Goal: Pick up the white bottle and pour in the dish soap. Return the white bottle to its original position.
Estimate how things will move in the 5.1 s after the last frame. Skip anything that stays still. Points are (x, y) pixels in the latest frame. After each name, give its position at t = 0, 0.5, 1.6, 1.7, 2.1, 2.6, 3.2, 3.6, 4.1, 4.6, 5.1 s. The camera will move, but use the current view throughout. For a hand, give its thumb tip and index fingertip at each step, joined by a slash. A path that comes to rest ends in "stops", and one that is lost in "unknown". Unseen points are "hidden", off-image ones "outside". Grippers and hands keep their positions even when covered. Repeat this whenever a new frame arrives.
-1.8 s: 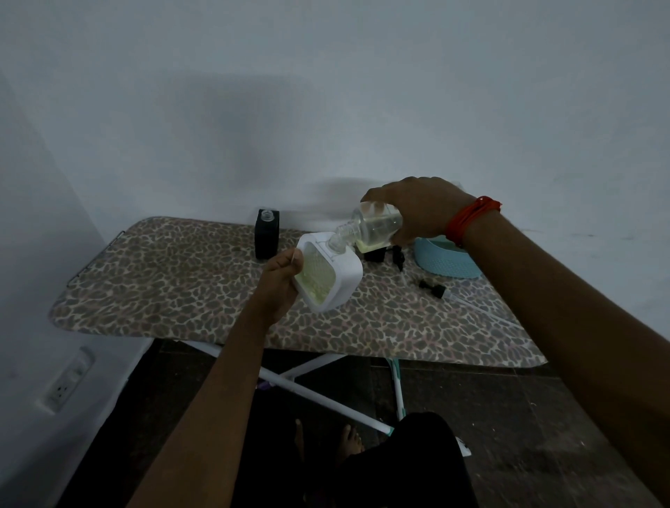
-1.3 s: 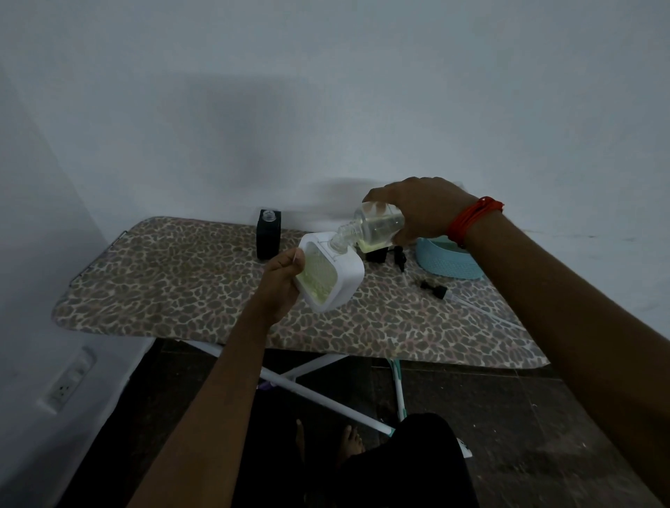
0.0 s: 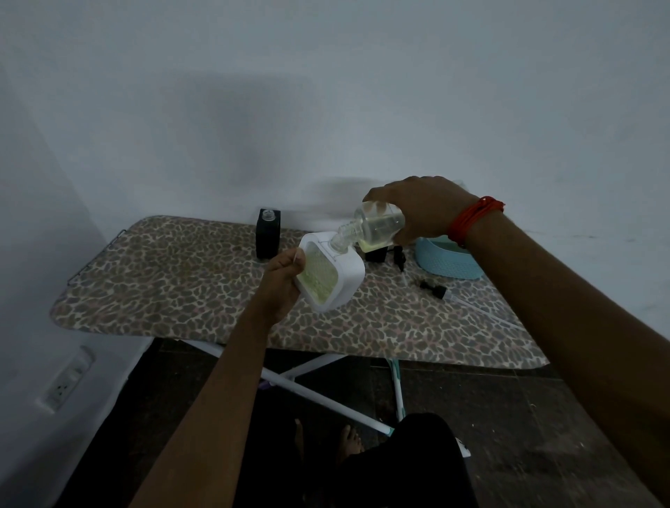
white square dispenser bottle: (331, 272) (332, 274) (329, 273) (329, 271) (333, 261) (336, 248) (337, 244) (339, 249) (336, 240) (324, 215) (329, 228)
clear dish soap bottle: (399, 220) (400, 221) (398, 226) (398, 228) (400, 242) (411, 275) (415, 281) stops
left hand: (303, 254)/(321, 252) (306, 254)/(326, 253) (303, 254)/(319, 256) (302, 252)/(319, 253) (307, 246)/(320, 251) (307, 236)/(322, 233) (308, 236)/(320, 234) (308, 240)/(324, 235) (309, 251)/(311, 257) (305, 289)/(284, 268) (306, 290)/(285, 270)
right hand: (394, 241)/(366, 200) (397, 241)/(368, 202) (392, 246)/(366, 203) (389, 251)/(366, 207) (384, 251)/(380, 212) (409, 280)/(411, 253) (404, 283)/(418, 257) (346, 251)/(351, 200) (338, 250)/(350, 219) (320, 223)/(338, 209) (322, 237)/(341, 229)

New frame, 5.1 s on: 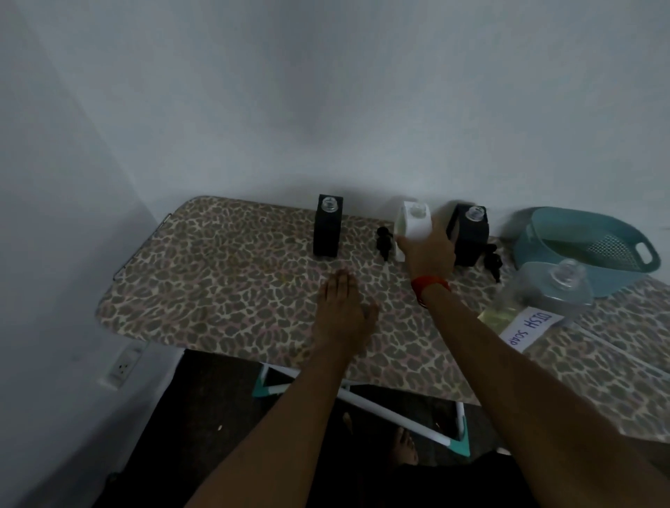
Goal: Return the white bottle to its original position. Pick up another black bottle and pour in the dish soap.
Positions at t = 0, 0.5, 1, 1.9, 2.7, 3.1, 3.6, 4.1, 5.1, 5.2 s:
clear dish soap bottle: (536, 304) (536, 304) (536, 304) (536, 304) (536, 304) (537, 315) (654, 258) outside (667, 212) (666, 208)
black square dispenser bottle: (468, 235) (468, 235) (468, 231) (439, 303) (457, 295) (461, 302) (538, 359) (598, 381) (539, 344) (535, 336)
left hand: (374, 302)/(347, 272) (374, 302)/(346, 272) (374, 303)/(346, 272) (407, 307)/(399, 266) (414, 284)/(419, 263) (421, 292)/(420, 281) (462, 295)/(485, 293) (477, 274)/(506, 276) (448, 257)/(481, 262) (448, 257)/(475, 254)
right hand: (397, 235)/(422, 224) (407, 221)/(442, 215) (459, 230)/(483, 229) (458, 289)/(450, 261) (547, 297)/(596, 274) (520, 318)/(544, 299) (615, 281)/(656, 209) (648, 297)/outside (619, 251)/(635, 158) (624, 245)/(639, 158)

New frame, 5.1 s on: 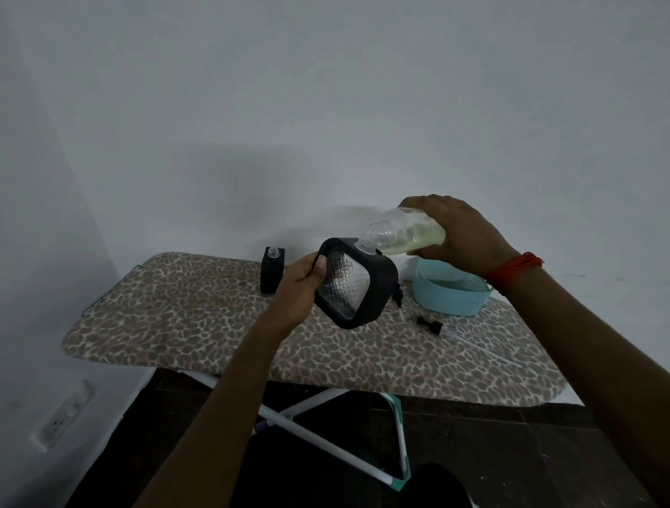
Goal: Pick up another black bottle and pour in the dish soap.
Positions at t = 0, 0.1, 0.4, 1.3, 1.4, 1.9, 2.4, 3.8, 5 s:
clear dish soap bottle: (421, 231) (421, 230) (422, 225) (421, 218) (421, 216) (421, 213) (421, 212) (427, 208) (429, 206)
right hand: (409, 253)/(403, 208) (412, 250)/(405, 208) (416, 241)/(405, 203) (424, 237)/(403, 200) (425, 236)/(403, 197) (423, 235)/(401, 196) (422, 229)/(402, 193) (423, 222)/(406, 189) (421, 218)/(406, 189)

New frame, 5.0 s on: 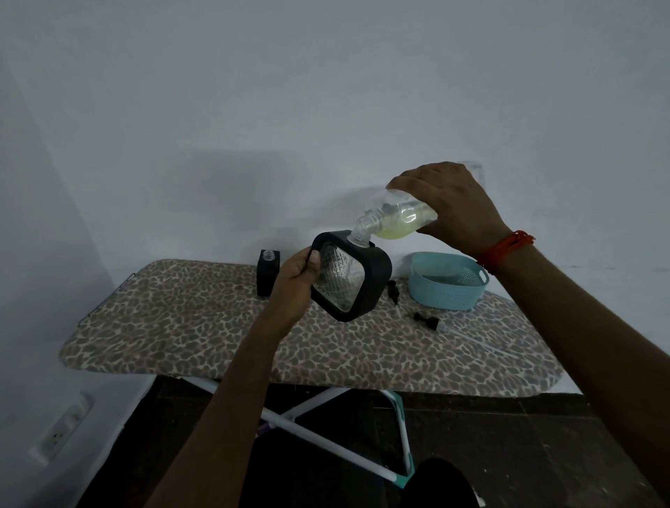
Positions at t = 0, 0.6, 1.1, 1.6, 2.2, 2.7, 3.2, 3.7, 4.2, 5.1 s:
left hand: (317, 251)/(335, 248) (315, 251)/(331, 250) (313, 250)/(330, 251) (313, 250)/(333, 253) (313, 249)/(331, 252) (315, 248)/(330, 263) (315, 249)/(333, 259) (315, 250)/(332, 255) stops
right hand: (412, 215)/(396, 187) (412, 214)/(394, 186) (409, 215)/(393, 185) (407, 214)/(392, 184) (410, 210)/(393, 184) (410, 210)/(394, 183) (408, 209)/(395, 183) (407, 207)/(396, 181) (408, 203)/(394, 179) (401, 203)/(390, 180)

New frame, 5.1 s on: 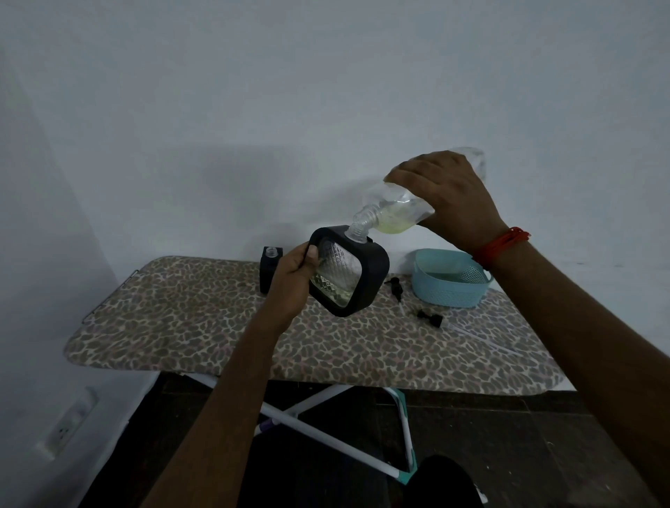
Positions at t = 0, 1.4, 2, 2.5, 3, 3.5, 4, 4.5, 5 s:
clear dish soap bottle: (418, 194) (422, 193) (422, 190) (421, 189) (423, 191) (424, 191) (426, 189) (424, 183) (419, 173)
right hand: (406, 200)/(395, 176) (408, 198)/(397, 176) (406, 195)/(395, 173) (409, 194)/(395, 173) (413, 193)/(394, 175) (410, 192)/(390, 177) (416, 189)/(392, 177) (412, 185)/(386, 174) (405, 170)/(376, 168)

